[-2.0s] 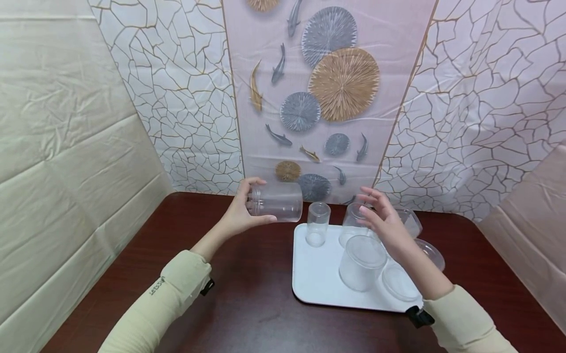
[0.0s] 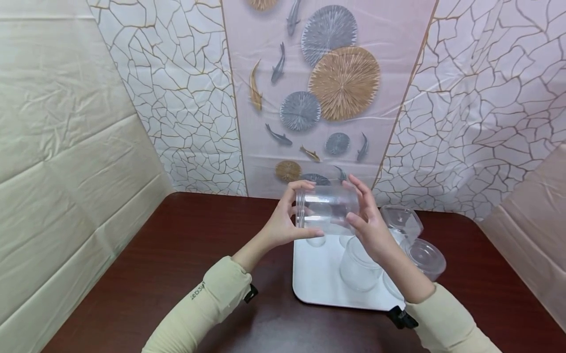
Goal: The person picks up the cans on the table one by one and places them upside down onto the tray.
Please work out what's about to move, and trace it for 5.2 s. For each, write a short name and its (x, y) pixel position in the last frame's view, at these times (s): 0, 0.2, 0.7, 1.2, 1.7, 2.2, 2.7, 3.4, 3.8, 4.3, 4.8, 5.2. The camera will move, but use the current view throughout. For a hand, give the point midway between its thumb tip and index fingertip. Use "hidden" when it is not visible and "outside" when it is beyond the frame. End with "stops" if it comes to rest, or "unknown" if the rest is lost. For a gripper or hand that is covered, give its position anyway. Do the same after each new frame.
clear cylindrical plastic jar: (328, 210) (330, 211) (328, 213) (323, 216) (320, 219) (319, 225) (322, 226) (321, 229) (318, 234) (315, 244) (318, 245) (318, 250)
left hand: (324, 208) (325, 208) (323, 211) (316, 216) (310, 218) (301, 219) (287, 222) (258, 230) (240, 234) (233, 242) (235, 244) (236, 246)
right hand: (350, 191) (349, 192) (344, 201) (339, 203) (335, 205) (334, 211) (336, 212) (332, 216) (326, 223) (317, 234) (316, 238) (313, 239)

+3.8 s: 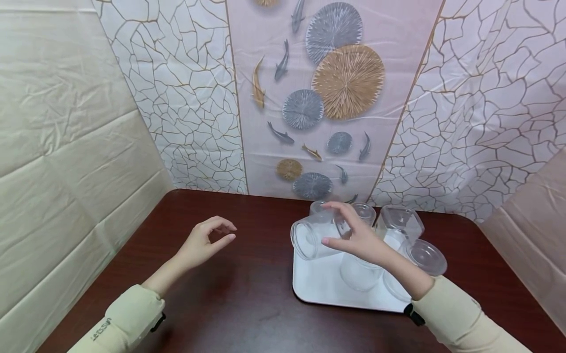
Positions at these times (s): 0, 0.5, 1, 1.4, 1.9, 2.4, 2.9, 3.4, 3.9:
clear cylindrical plastic jar: (320, 233) (317, 243) (320, 245) (320, 250) (319, 253) stops
left hand: (241, 232) (234, 241) (236, 243) (237, 245) (239, 246) (243, 249) (246, 249) (248, 250) (250, 245)
right hand: (328, 223) (319, 234) (318, 237) (315, 239) (314, 244) (312, 250) (311, 252) (310, 250) (324, 236)

